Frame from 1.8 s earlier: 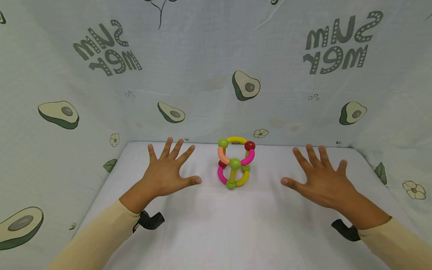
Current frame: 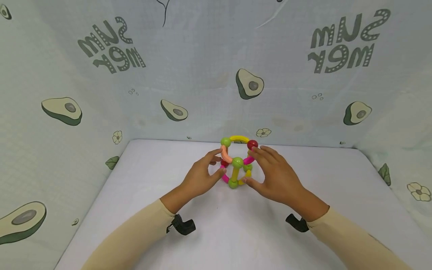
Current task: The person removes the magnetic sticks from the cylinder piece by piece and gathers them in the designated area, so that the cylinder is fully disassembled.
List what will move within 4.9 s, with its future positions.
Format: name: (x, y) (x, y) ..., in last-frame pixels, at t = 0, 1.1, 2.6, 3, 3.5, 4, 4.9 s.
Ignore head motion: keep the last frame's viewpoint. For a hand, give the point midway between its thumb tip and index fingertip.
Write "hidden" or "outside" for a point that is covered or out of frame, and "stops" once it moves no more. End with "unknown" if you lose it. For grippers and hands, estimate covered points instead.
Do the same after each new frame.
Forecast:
left hand: (232, 161) (238, 157) (228, 158) (225, 160) (224, 160) (224, 163) (225, 168)
right hand: (256, 169) (244, 165) (245, 166) (245, 166) (245, 166) (246, 166) (259, 175)

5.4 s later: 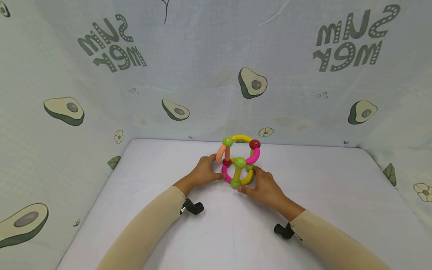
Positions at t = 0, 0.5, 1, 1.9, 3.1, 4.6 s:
peach curved magnetic stick: (219, 153) (220, 154) (221, 158) (224, 164) (236, 170) (243, 170)
green magnetic ball: (227, 142) (227, 142) (226, 144) (225, 150) (228, 158) (233, 162)
yellow curved magnetic stick: (242, 137) (240, 137) (238, 138) (234, 140) (227, 145) (226, 148)
left hand: (230, 166) (232, 166) (230, 169) (230, 174) (230, 182) (237, 166)
right hand: (254, 178) (253, 178) (253, 177) (256, 179) (263, 175) (255, 176)

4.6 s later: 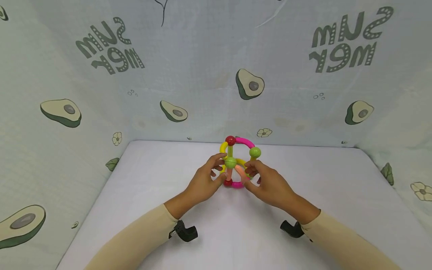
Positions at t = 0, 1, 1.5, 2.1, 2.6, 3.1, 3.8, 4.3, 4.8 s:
peach curved magnetic stick: (241, 171) (241, 176) (241, 177) (246, 177) (263, 177) (273, 179) (283, 182) (288, 185) (290, 187)
right hand: (253, 177) (245, 178) (245, 180) (251, 182) (268, 181) (279, 182) (290, 185) (293, 187) (295, 191)

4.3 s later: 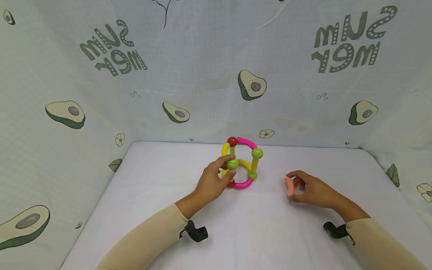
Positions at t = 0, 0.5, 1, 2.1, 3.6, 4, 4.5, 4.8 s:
yellow curved magnetic stick: (225, 149) (225, 149) (225, 149) (225, 149) (226, 155) (227, 157) stops
left hand: (244, 166) (244, 166) (244, 166) (230, 164) (236, 187) (238, 189) (237, 188) (231, 165)
right hand: (296, 188) (298, 192) (303, 192) (284, 184) (264, 182) (264, 180) (263, 178) (262, 176)

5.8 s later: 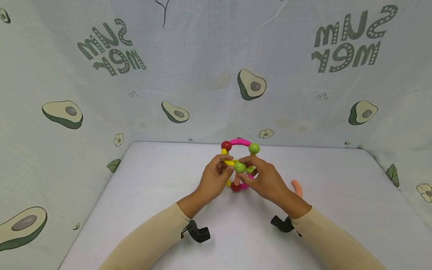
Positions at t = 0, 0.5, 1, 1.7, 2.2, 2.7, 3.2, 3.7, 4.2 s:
left hand: (241, 164) (240, 165) (233, 161) (227, 165) (233, 173) (245, 177) (247, 181) stops

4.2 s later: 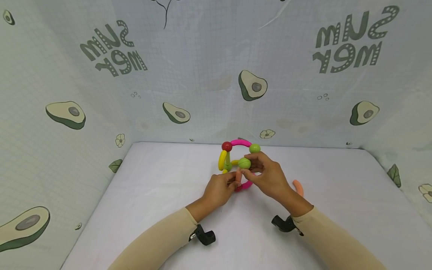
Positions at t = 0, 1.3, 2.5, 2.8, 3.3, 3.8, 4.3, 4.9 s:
green magnetic ball: (244, 164) (269, 160) stops
right hand: (252, 167) (277, 161) (276, 155) (275, 155) (276, 156) (278, 155) (276, 160) (255, 176)

